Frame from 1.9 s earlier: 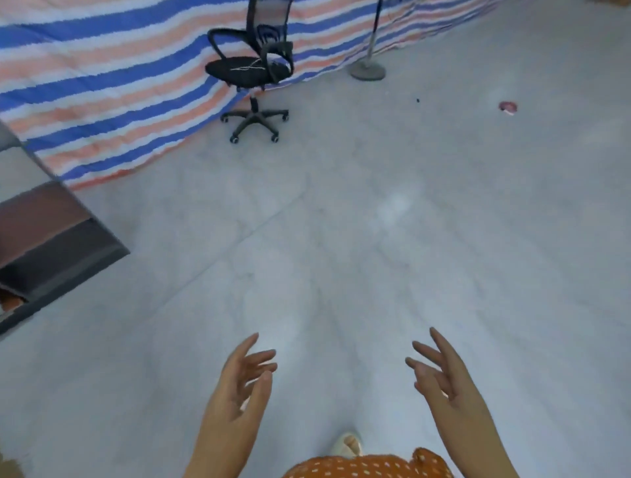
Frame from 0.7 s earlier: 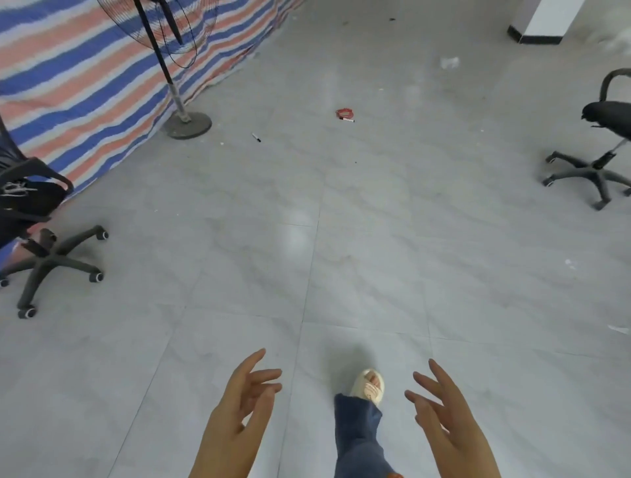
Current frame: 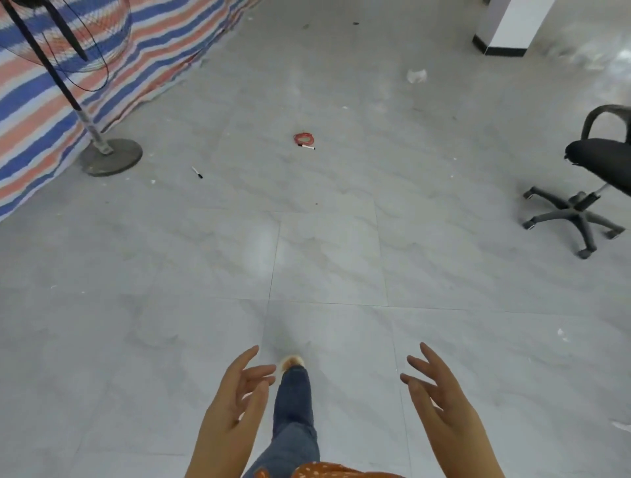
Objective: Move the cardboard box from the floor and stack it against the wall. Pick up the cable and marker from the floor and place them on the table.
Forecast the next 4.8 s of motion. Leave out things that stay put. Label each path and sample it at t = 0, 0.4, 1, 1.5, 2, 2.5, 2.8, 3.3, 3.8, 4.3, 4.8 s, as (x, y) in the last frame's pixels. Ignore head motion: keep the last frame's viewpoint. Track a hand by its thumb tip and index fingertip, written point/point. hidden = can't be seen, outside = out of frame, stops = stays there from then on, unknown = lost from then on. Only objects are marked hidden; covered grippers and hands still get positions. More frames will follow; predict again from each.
coiled red cable: (304, 139) (304, 139) (304, 139) (304, 139) (304, 139) (304, 139) (304, 139) (303, 142) (291, 125) (264, 44) (252, 26)
white marker with black cap: (307, 147) (307, 147) (307, 147) (307, 147) (307, 147) (307, 147) (307, 147) (305, 148) (311, 122) (295, 37) (290, 16)
left hand: (269, 371)/(273, 346) (287, 180)/(290, 159) (338, 86)/(343, 63) (314, 50)/(318, 34) (294, 32)/(297, 19) (290, 29)/(290, 25) (291, 97)/(293, 95) (289, 144)/(296, 143) (290, 123)/(291, 125) (262, 43)/(264, 46) (250, 25)/(251, 30)
right hand: (407, 378)/(413, 340) (375, 197)/(380, 171) (403, 81)/(403, 64) (366, 53)/(366, 40) (339, 31)/(340, 26) (320, 37)/(319, 34) (312, 97)/(312, 97) (309, 152)/(309, 149) (315, 123)/(315, 125) (298, 43)/(298, 40) (293, 19)/(293, 21)

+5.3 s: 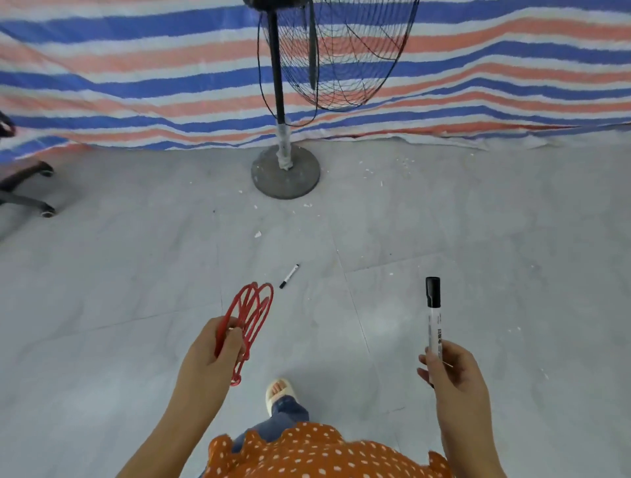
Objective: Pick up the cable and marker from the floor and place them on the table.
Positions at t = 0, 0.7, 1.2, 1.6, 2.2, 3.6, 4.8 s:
coiled red cable: (246, 325) (222, 230) (250, 253) (266, 297) (262, 293) (87, 452) outside
white marker with black cap: (435, 328) (320, 171) (289, 214) (283, 270) (284, 268) (160, 225) outside
white marker with black cap: (289, 276) (289, 276) (289, 276) (287, 277) (288, 272) (176, 237) outside
left hand: (236, 324)/(243, 325) (223, 233)/(230, 227) (255, 251)/(254, 243) (266, 290)/(265, 292) (267, 290)/(262, 286) (86, 443)/(64, 440) outside
right hand: (432, 355)/(434, 345) (331, 186)/(328, 179) (300, 215)/(296, 214) (290, 264)/(289, 265) (290, 262)/(287, 264) (169, 237)/(167, 233) outside

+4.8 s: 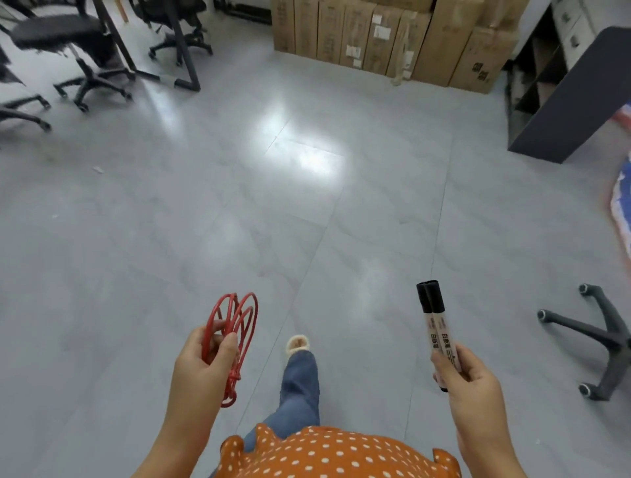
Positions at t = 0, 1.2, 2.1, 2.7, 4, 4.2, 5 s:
coiled red cable: (232, 342) (273, 52) outside outside outside outside outside
white marker with black cap: (443, 332) (363, 49) outside outside outside outside outside
white marker with black cap: (433, 336) (356, 32) outside outside outside outside outside
left hand: (232, 331)/(236, 326) (271, 51)/(271, 48) outside outside outside outside outside
right hand: (433, 351)/(432, 340) (363, 58)/(360, 54) outside outside outside outside outside

